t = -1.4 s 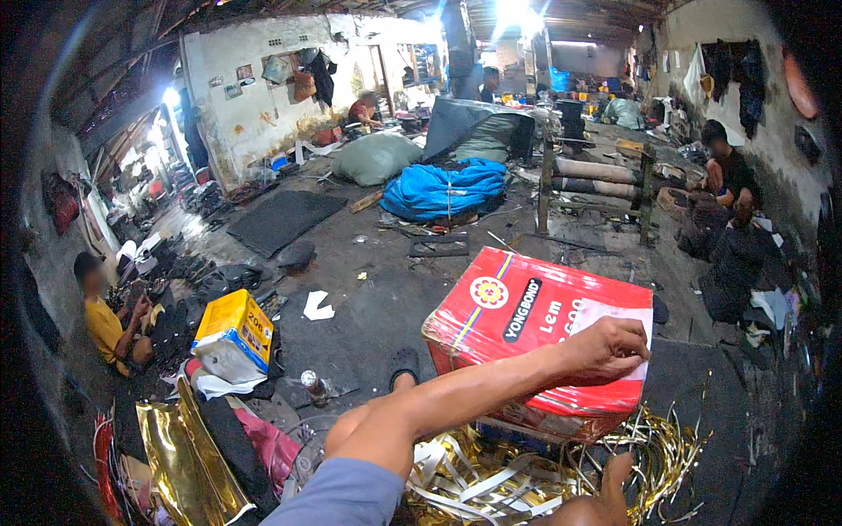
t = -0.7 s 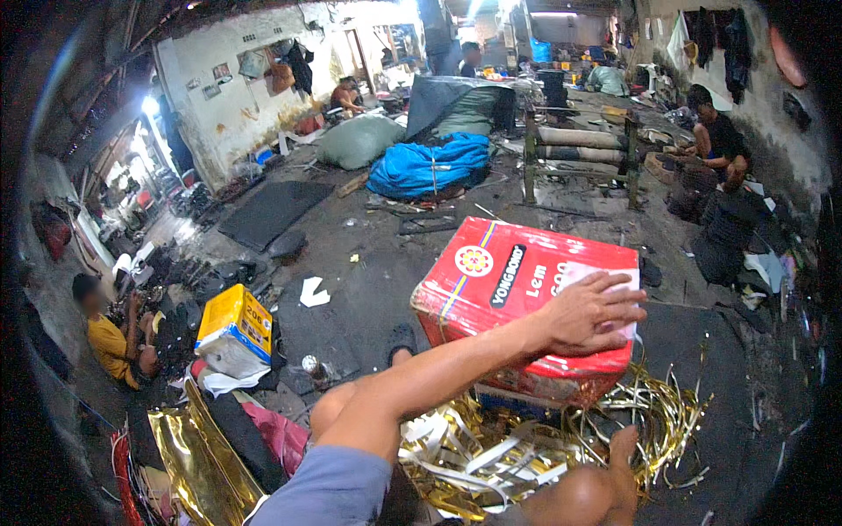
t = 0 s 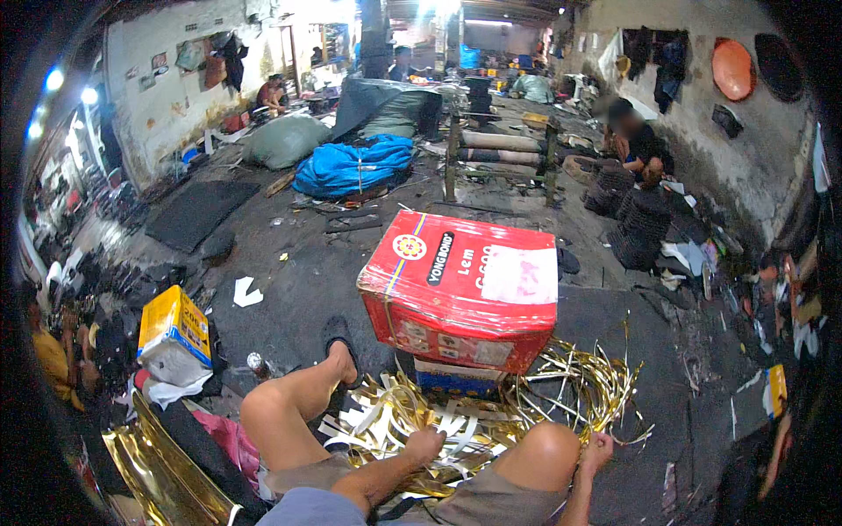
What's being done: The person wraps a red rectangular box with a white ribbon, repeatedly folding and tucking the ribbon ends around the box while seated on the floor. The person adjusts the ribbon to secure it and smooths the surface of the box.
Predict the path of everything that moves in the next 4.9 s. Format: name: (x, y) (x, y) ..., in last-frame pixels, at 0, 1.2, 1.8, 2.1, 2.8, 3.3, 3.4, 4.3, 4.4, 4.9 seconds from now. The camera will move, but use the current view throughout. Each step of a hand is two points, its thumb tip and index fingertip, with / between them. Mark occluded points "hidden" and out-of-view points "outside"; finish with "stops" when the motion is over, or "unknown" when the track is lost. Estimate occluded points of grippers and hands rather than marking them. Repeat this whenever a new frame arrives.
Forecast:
white and gold ribbon strip: (429, 421) (462, 402) (484, 395) (541, 322) (421, 270) (437, 269) (437, 269) (422, 264) (411, 260) (429, 273)
left hand: (438, 450)/(439, 439) (474, 422)/(469, 393) (468, 430)/(472, 426) (401, 403)/(401, 414) (508, 275)/(511, 254) (519, 282)/(519, 280) (518, 280)/(515, 278) (515, 275)/(511, 276) (511, 272)/(506, 273) (534, 282)/(527, 284)
right hand: (595, 434)/(597, 435) (481, 413)/(484, 393) (522, 367)/(525, 351) (654, 241)/(658, 244) (539, 280)/(538, 273) (525, 287)/(533, 283) (524, 287)/(533, 284) (528, 274)/(530, 270) (530, 268)/(539, 263) (544, 273)/(542, 288)

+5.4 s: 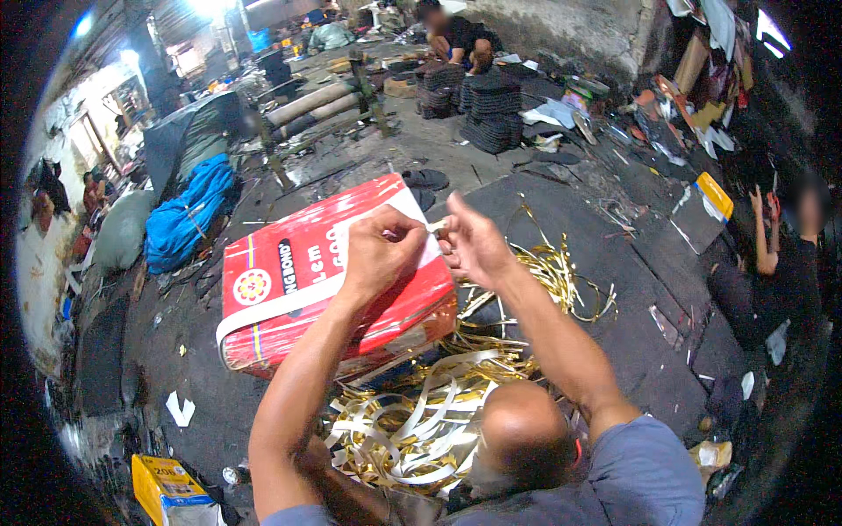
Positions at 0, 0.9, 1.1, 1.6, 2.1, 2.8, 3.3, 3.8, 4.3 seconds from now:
white and gold ribbon strip: (292, 302) (319, 296) (415, 246) (441, 285) (455, 244) (429, 234) (483, 245) (480, 345) hidden
left hand: (418, 233)/(418, 233) (418, 235)/(418, 234) (410, 238)/(409, 239) (416, 237)/(417, 235) (412, 244)/(419, 237) (415, 252)/(419, 241) (440, 255)/(439, 219) (430, 255)/(426, 219) (477, 336)/(476, 277)
right hand: (454, 191)/(440, 230) (436, 260)/(441, 274) (439, 284)/(441, 293) (466, 322)/(472, 323) (488, 307)/(488, 322) (416, 185)/(424, 197) (443, 178)/(449, 181) (476, 368)/(475, 356) (488, 348)/(490, 331)

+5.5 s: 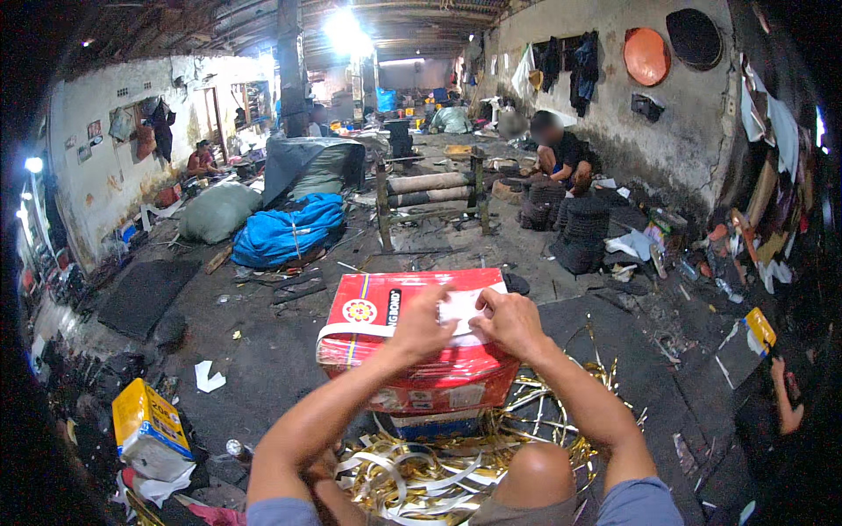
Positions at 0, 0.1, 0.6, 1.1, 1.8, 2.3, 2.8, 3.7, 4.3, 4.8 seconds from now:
white and gold ribbon strip: (362, 330) (373, 330) (384, 327) (378, 325) (379, 329) (383, 329) (385, 333) (508, 380) (531, 389) (547, 410)
left hand: (453, 317)/(453, 287) (483, 325)/(480, 307) (487, 329)/(482, 323) (490, 324)/(485, 321) (498, 320)/(494, 320) (506, 317)/(504, 320) (503, 319)/(502, 320) (511, 317)/(510, 318) (507, 323)/(513, 318) (501, 331)/(513, 312)
right hand: (475, 320)/(482, 309) (482, 317)/(492, 307) (495, 330)/(497, 323) (502, 325)/(503, 317) (503, 309)/(514, 318) (528, 306)/(519, 326) (509, 301)/(510, 317) (505, 417)/(510, 420) (524, 419)/(526, 420) (539, 421)/(542, 423)

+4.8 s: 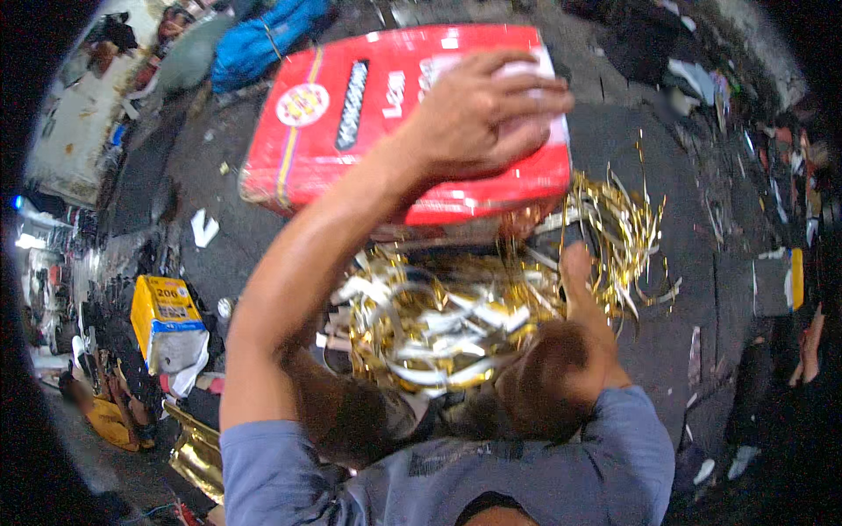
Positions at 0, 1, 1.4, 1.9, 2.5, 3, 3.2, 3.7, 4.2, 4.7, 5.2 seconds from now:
white and gold ribbon strip: hidden hidden (403, 144) (344, 129) (338, 124) (338, 125) (339, 125) (344, 127) (347, 121) (354, 129) (533, 186)
left hand: (543, 131)/(566, 104) (529, 318)/(522, 313) (263, 156)/(253, 162) (534, 105)/(519, 100) (525, 119)/(523, 113) (523, 111)/(518, 111) (525, 116)/(522, 112) (538, 104)/(534, 102) (555, 101)/(551, 105) (538, 104)/(538, 103) (545, 104)/(543, 107)
right hand: (568, 248)/(571, 251) (520, 299)/(509, 274) (552, 156)/(544, 154) (529, 104)/(542, 92) (547, 129)/(547, 114) (544, 113)/(551, 105) (547, 111)/(557, 104) (556, 89)/(560, 116) (605, 77)/(571, 109) (547, 96)/(546, 117) (532, 222)/(533, 226)

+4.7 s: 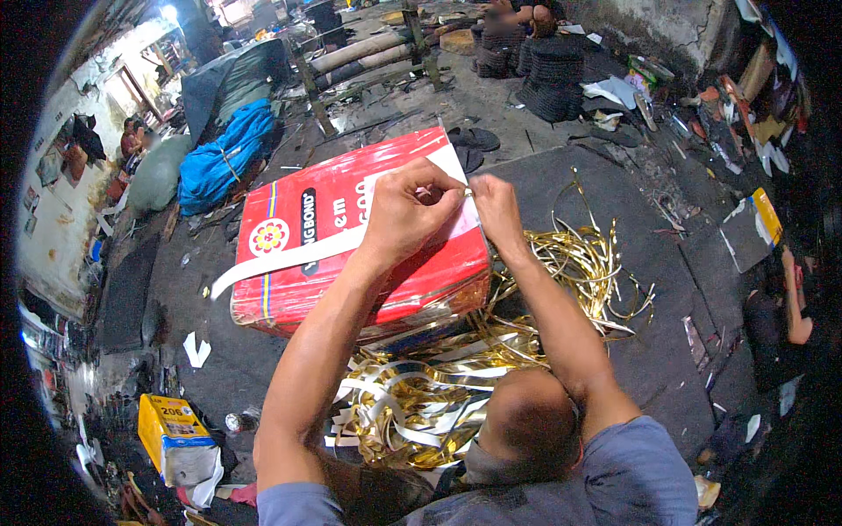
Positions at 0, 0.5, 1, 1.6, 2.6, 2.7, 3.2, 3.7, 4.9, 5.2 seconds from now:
white and gold ribbon strip: (316, 250) (484, 256) (491, 272) (528, 289) hidden hidden hidden hidden hidden hidden
white and gold ribbon strip: hidden hidden hidden hidden (473, 380) (475, 365) (479, 394) (496, 332) (485, 381) (332, 250)
left hand: (456, 192)/(456, 191) (461, 190)/(461, 193) (459, 202)/(467, 191) (459, 207)/(472, 180) (463, 377)/(467, 373) (471, 352)/(473, 348) (483, 401)/(482, 379) (481, 347)/(482, 337) (487, 413)/(484, 303) (274, 295)/(273, 302)
right hand: (468, 176)/(474, 194) (499, 285)/(500, 289) (508, 299)/(512, 300) (541, 298)/(545, 297) (502, 384)/(506, 383) (488, 381)/(492, 380) (491, 397)/(493, 394) (519, 324)/(518, 316) (491, 357)/(450, 323) (514, 138)/(505, 126)

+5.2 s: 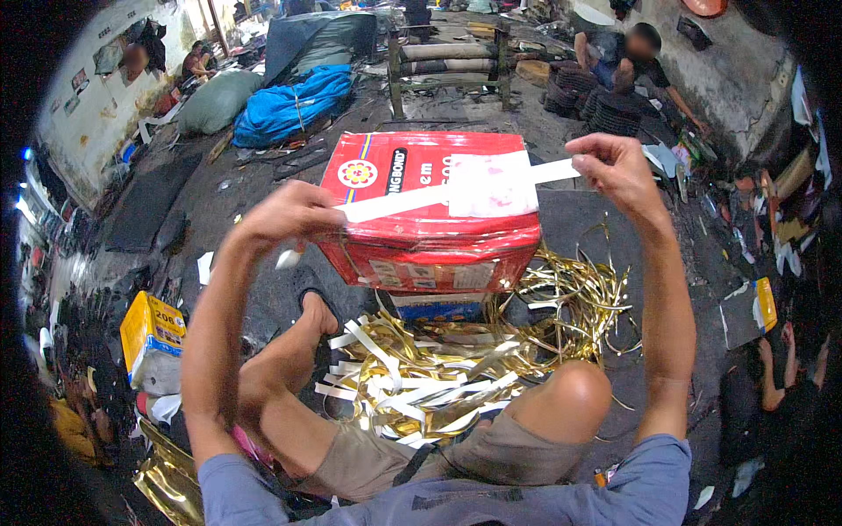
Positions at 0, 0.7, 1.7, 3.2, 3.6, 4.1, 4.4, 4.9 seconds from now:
white and gold ribbon strip: (414, 199) (389, 195) (388, 190) (389, 196) (402, 214) (518, 219) (517, 255) (515, 270)
left hand: (344, 223)/(337, 230) (511, 198)/(505, 192) (506, 200)/(503, 199) (523, 194)/(520, 194) (521, 191)/(517, 192) (521, 193)/(519, 192) (521, 191)/(519, 194) (512, 199)/(525, 191)
right hand: (573, 160)/(568, 150) (521, 198)/(524, 190) (521, 199)/(527, 194) (533, 170)/(529, 186) (515, 223)/(512, 232) (510, 273)/(504, 279) (508, 301)/(508, 304) (514, 308)/(517, 311)

